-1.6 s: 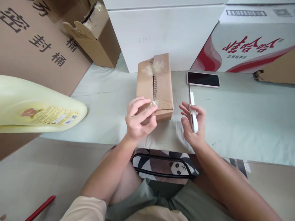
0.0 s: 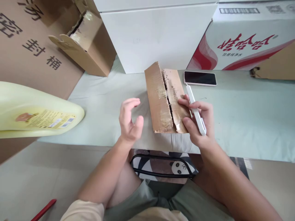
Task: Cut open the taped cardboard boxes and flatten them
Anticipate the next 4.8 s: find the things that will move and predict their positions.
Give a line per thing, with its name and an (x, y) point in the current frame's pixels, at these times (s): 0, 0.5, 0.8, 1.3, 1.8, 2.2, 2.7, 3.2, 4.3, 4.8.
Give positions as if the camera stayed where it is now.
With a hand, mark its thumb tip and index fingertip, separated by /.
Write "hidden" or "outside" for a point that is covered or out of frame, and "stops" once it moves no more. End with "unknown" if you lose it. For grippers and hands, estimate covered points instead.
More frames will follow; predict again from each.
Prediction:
left hand: (143, 115)/(142, 103) (163, 137)/(168, 122) (163, 135)/(167, 121) (162, 135)/(166, 121) (164, 138)/(166, 122) (166, 139)/(167, 124) (166, 132)/(166, 124) (169, 130)/(166, 122) (171, 133)/(169, 119) (171, 131)/(170, 122)
right hand: (182, 120)/(188, 109) (182, 119)/(187, 110) (184, 118)/(186, 110) (190, 116)/(193, 109) (189, 111)/(193, 107) (185, 110)/(188, 106) (185, 111)/(188, 107) (180, 119)/(188, 108) stops

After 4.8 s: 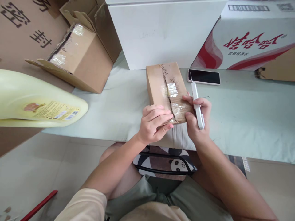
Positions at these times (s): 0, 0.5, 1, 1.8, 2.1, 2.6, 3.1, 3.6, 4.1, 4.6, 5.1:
white utility knife: (197, 104) (197, 104) (197, 104) (197, 120) (191, 119) (181, 119) (183, 124) (181, 122) (225, 109) (217, 122) (204, 139)
left hand: (174, 125)/(173, 117) (172, 125)/(177, 119) (172, 126)/(178, 120) (174, 126)/(180, 120) (175, 126)/(179, 121) (175, 126)/(176, 122) (175, 127)/(176, 124) (175, 126)/(177, 123) (171, 127)/(174, 113) (169, 127)/(168, 116) (169, 126)/(165, 121)
right hand: (185, 114)/(192, 106) (185, 115)/(191, 107) (184, 115)/(190, 106) (183, 113)/(182, 111) (185, 115)/(180, 113) (176, 114)/(174, 113) (176, 117)/(172, 116) (176, 116)/(173, 116) (217, 112)/(219, 107) (213, 120)/(204, 121) (191, 130)/(190, 133)

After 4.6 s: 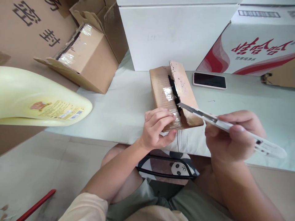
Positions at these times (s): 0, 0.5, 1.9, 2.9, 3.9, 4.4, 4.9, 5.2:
small taped cardboard box: (174, 96) (172, 96) (172, 96) (173, 96) (162, 90) (162, 99) (161, 105) (163, 105)
white utility knife: (230, 129) (217, 145) (221, 141) (206, 112) (212, 108) (213, 103) (206, 107) (200, 107)
left hand: (177, 131)/(176, 120) (177, 130)/(172, 125) (177, 130)/(172, 126) (172, 130)/(165, 116) (138, 102)/(138, 93) unknown
right hand: (227, 127)/(216, 127) (202, 135)/(201, 138) (210, 137)/(208, 133) (191, 129)/(202, 109) (197, 114)/(209, 104) (197, 110)/(209, 101) (197, 109)/(201, 103) (184, 115)/(195, 102)

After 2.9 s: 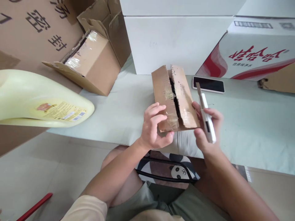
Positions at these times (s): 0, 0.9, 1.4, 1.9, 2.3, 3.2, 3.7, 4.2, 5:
small taped cardboard box: (174, 99) (164, 93) (163, 102) (162, 107) (164, 107) (181, 112) (172, 92) (177, 92) (181, 103)
white utility knife: (206, 115) (211, 111) (212, 106) (206, 110) (200, 109) (226, 119) (222, 118) (208, 115) (225, 115)
left hand: (173, 132)/(167, 118) (140, 104)/(140, 96) unknown
right hand: (191, 131)/(202, 112) (197, 117)/(208, 107) (197, 113)/(208, 104) (197, 111)/(201, 106) (184, 118)/(195, 104) (209, 106)/(215, 102) (217, 114)/(214, 116) (184, 119)/(203, 114) (213, 108)/(226, 113)

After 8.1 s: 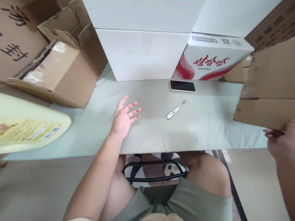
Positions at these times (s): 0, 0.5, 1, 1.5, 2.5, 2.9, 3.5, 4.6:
small taped cardboard box: (270, 86) (262, 68) (236, 70) hidden hidden hidden hidden hidden
taped cardboard box with tabbed flaps: (60, 75) (60, 75) (60, 75) (60, 75) (133, 111) (151, 122) (155, 120) (144, 109)
left hand: (129, 106)/(127, 97) (134, 106)/(133, 100) (130, 106)/(131, 99) (71, 111)/(79, 114) (70, 113)/(74, 97) (105, 105)/(113, 94) (111, 109)/(118, 111) (101, 101)/(109, 99)
right hand: (280, 115)/outside (265, 84)/(275, 89) (237, 98)/(242, 97) (120, 103)/(117, 101) (158, 121)/(154, 125) (178, 138)/(174, 146) (175, 129)/(189, 112) (171, 133)/(158, 123)

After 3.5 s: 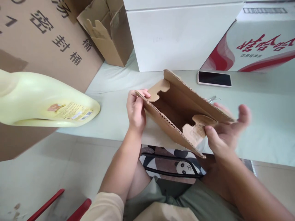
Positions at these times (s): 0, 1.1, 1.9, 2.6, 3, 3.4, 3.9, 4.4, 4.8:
white utility knife: (211, 99) (211, 99) (211, 99) (211, 99) (211, 99) (210, 99) (217, 98) hidden hidden
taped cardboard box with tabbed flaps: (177, 114) (165, 101) (181, 104) (177, 104) (177, 104) (182, 107) (184, 109) (194, 126) (190, 126)
left hand: (140, 96)/(143, 99) (126, 88)/(133, 87) (155, 98)/(152, 99) (167, 120)/(174, 110) (167, 119)/(175, 109) (174, 122)/(181, 113) (167, 108)/(171, 89) (179, 121)/(180, 102) (178, 121)/(181, 102)
right hand: (204, 125)/(231, 107) (199, 130)/(182, 117) (203, 124)/(196, 112) (196, 131)/(189, 114) (195, 113)/(196, 109) (204, 111)/(202, 110) (215, 108)/(214, 106) (249, 129)/(232, 117) (202, 129)/(205, 126)

